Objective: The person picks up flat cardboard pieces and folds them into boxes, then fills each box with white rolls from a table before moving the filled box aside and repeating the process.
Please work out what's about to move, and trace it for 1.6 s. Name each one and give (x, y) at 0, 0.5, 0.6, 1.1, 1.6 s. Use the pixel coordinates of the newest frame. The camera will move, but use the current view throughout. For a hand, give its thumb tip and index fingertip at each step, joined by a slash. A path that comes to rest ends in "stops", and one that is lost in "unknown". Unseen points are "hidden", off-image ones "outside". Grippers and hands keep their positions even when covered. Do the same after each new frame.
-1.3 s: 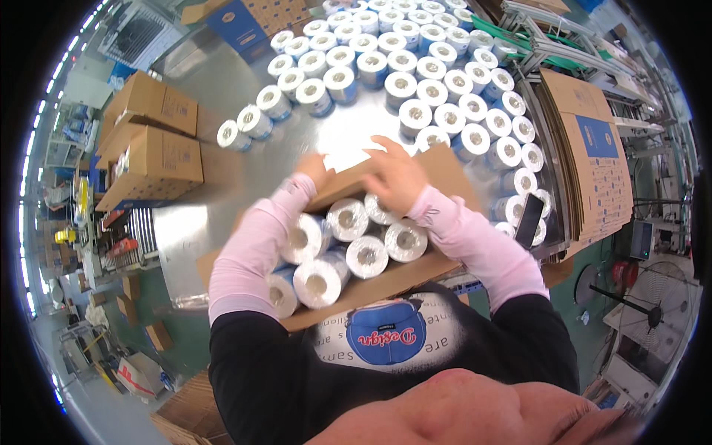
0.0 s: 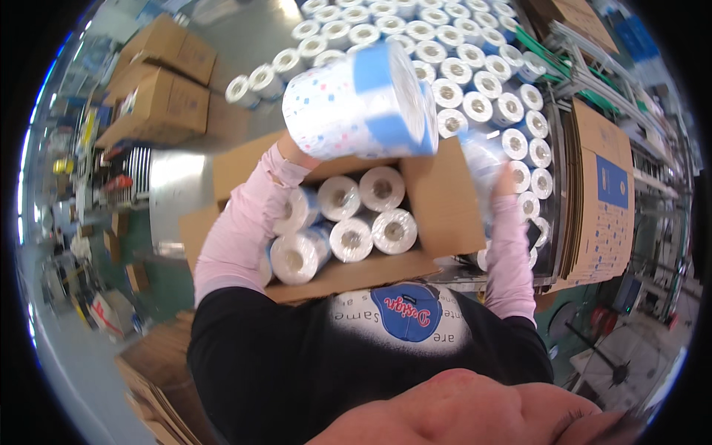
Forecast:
pair of wrapped white rolls: (362, 103) (321, 244) (319, 251) stops
pair of wrapped white rolls: (484, 167) (398, 203) (406, 217) (406, 228) hidden
left hand: (333, 116)/(350, 91) (312, 239)/(325, 204) (268, 228)/(265, 191) (277, 296)/(265, 251) (291, 220)/(266, 187)
right hand: (478, 165)/(480, 164) (394, 224)/(382, 218) (399, 236)/(385, 226) (424, 184)/(429, 185) (418, 160)/(418, 151)

